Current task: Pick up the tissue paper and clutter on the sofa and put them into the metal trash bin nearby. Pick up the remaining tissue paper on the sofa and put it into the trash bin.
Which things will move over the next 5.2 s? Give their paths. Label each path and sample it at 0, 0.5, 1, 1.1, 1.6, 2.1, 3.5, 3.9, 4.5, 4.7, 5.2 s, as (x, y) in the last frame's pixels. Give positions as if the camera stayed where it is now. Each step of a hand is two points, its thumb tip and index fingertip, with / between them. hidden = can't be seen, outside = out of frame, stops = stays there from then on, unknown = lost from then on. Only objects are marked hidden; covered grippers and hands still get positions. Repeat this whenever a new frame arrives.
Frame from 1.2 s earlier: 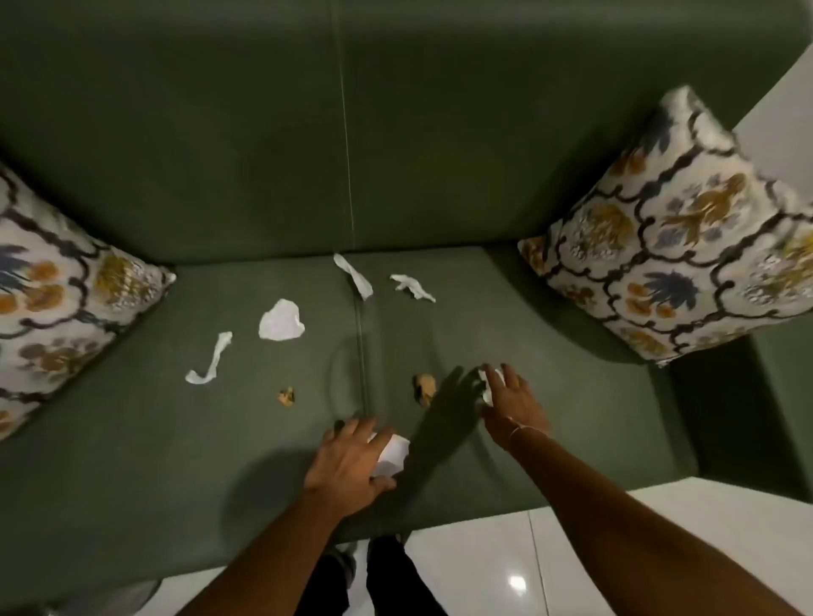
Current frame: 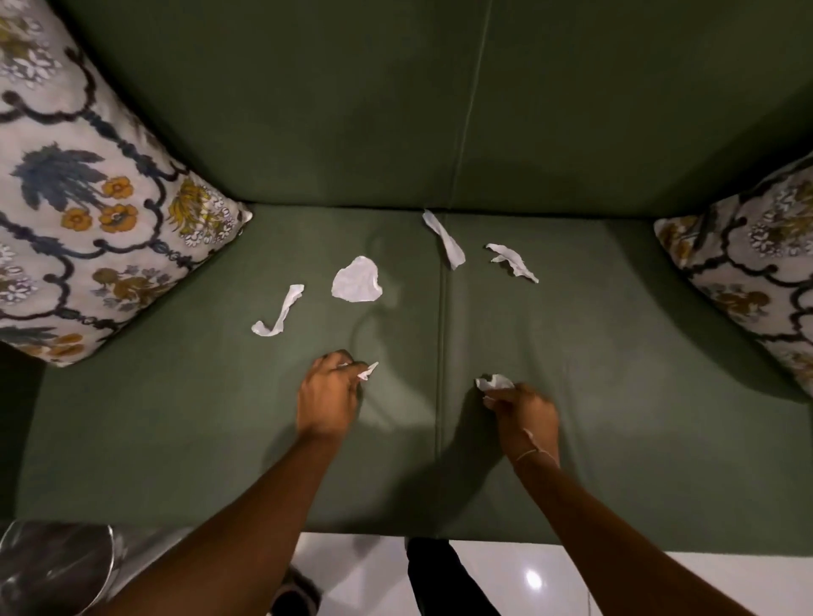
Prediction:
white tissue piece: (367, 371) (109, 506) (7, 594) (37, 573) hidden hidden hidden hidden hidden hidden hidden
small crumpled white tissue: (494, 382) (220, 469) (51, 562) (49, 559) hidden hidden hidden hidden hidden hidden hidden
hook-shaped white tissue strip: (282, 314) (282, 314) (282, 314) (282, 314) (282, 314) (282, 314) (371, 282) (225, 398) outside (3, 585) hidden
rounded white tissue piece: (357, 281) (357, 281) (357, 281) (357, 281) (357, 281) (357, 281) (370, 301) (235, 420) (25, 593) (20, 575) hidden
long white tissue strip: (445, 239) (445, 239) (445, 239) (445, 239) (445, 239) (445, 239) (433, 252) (311, 384) (47, 548) (59, 548) hidden
twisted white tissue scrap: (513, 262) (513, 262) (513, 262) (513, 262) (513, 262) (513, 262) (424, 266) (310, 396) (58, 572) (52, 562) hidden
left hand: (351, 384)/(366, 375) (112, 519)/(113, 520) (16, 585)/(29, 587) (23, 581)/(34, 583) outside (223, 392)/(225, 372) (357, 291)/(357, 290) (215, 424)/(219, 419) (2, 605)/(10, 601) (9, 599)/(22, 591) outside
right hand: (489, 399)/(490, 396) (227, 490)/(211, 493) (40, 572)/(55, 561) (41, 576)/(61, 557) (64, 564)/(68, 546) (375, 385)/(366, 364) (441, 272)/(436, 269) (308, 409)/(314, 400) (50, 566)/(65, 556) (52, 566)/(73, 550) outside

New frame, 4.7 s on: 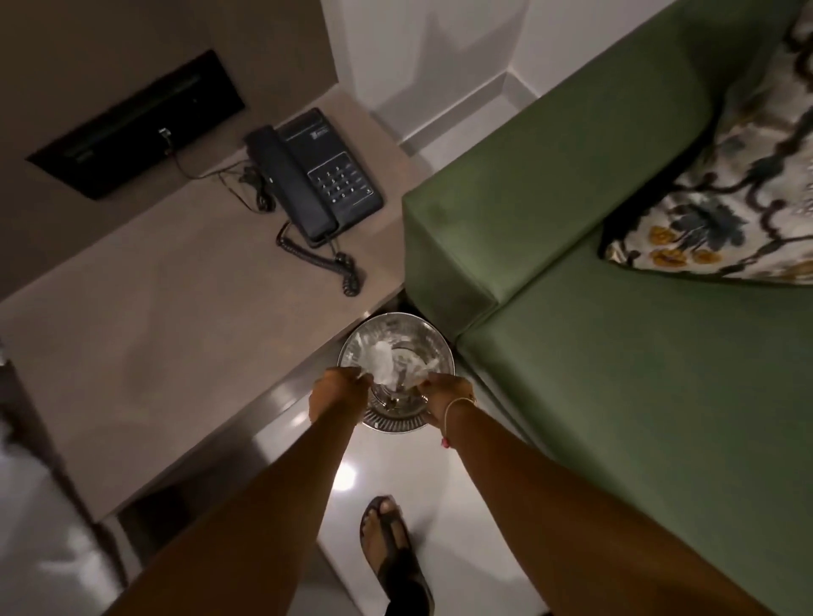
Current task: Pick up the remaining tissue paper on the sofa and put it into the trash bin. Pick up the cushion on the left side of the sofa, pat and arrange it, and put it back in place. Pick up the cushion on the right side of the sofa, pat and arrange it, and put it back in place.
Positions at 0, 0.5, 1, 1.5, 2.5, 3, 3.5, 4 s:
floral patterned cushion: (743, 184) (743, 184) (776, 170) (744, 204) (811, 230) stops
left hand: (372, 375)/(367, 373) (531, 369)/(498, 332) outside outside/(809, 157) outside outside outside outside
right hand: (415, 382)/(419, 380) (691, 383)/(668, 372) outside outside outside outside outside outside

